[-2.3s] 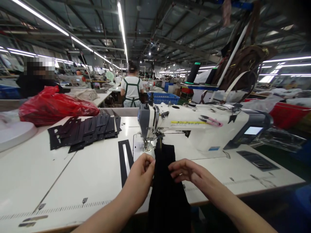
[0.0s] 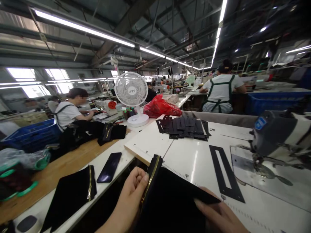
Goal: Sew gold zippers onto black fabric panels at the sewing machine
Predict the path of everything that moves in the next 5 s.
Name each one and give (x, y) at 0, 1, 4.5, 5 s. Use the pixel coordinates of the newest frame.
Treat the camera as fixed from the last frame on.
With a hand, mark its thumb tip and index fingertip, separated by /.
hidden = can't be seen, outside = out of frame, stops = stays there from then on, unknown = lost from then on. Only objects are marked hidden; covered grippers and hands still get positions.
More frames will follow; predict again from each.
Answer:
black fabric panel with gold zipper: (173, 202) (172, 215) outside outside
left hand: (152, 173)/(146, 184) (157, 189)/(153, 199) outside (289, 195)/(308, 206)
right hand: (198, 197)/(189, 187) (173, 178)/(172, 182) outside outside

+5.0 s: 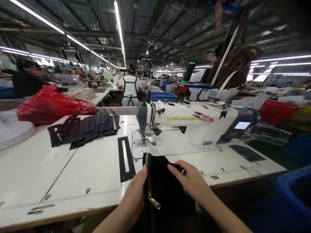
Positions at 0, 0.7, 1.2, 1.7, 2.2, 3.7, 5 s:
black fabric panel with gold zipper: (164, 191) (181, 179) (167, 176) (169, 169) (165, 169) (168, 173) (168, 169)
black slotted rectangular zipper frame: (126, 158) (126, 158) (126, 158) (126, 158) (126, 158) (126, 158) (128, 171)
left hand: (148, 165)/(156, 164) (153, 157)/(150, 146) (154, 191)/(155, 158) (157, 185)/(153, 151) (158, 184)/(153, 151) (159, 190)/(152, 151) (130, 192)/(133, 159)
right hand: (169, 165)/(172, 170) (183, 144)/(182, 139) (173, 147)/(175, 143) (175, 147)/(176, 140) (166, 155)/(162, 145) (156, 159)/(155, 145) (152, 161)/(146, 150)

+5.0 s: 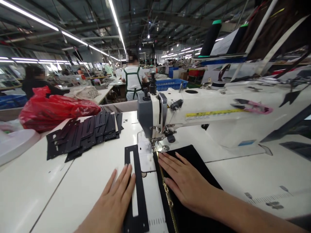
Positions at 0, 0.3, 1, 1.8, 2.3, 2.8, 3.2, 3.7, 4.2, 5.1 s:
black fabric panel with gold zipper: (192, 193) (189, 192) (183, 189) (184, 182) (183, 180) (183, 179) (185, 184) (184, 187) (184, 169) (186, 164)
black slotted rectangular zipper frame: (135, 186) (141, 187) (158, 190) (154, 188) (149, 184) (148, 184) (154, 187) (158, 188) (162, 173) (151, 171)
right hand: (166, 179)/(156, 162) (162, 177)/(153, 162) (167, 176)/(156, 162) (165, 173)/(157, 157) (162, 179)/(155, 158) (163, 182)/(157, 157) (165, 177)/(159, 158) (168, 180)/(155, 162) (169, 164)/(158, 150) (165, 158)/(157, 145)

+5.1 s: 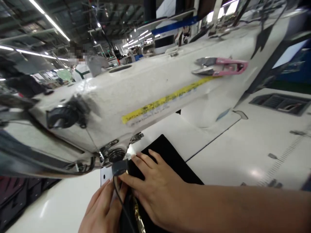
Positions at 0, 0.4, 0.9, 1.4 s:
black fabric panel with gold zipper: (165, 184) (166, 183) (163, 192) (162, 190)
black slotted rectangular zipper frame: (126, 210) (125, 207) (136, 209) (137, 208)
right hand: (133, 191)/(119, 173) (134, 190)/(121, 169) (141, 191)/(124, 175) (144, 191)/(126, 174)

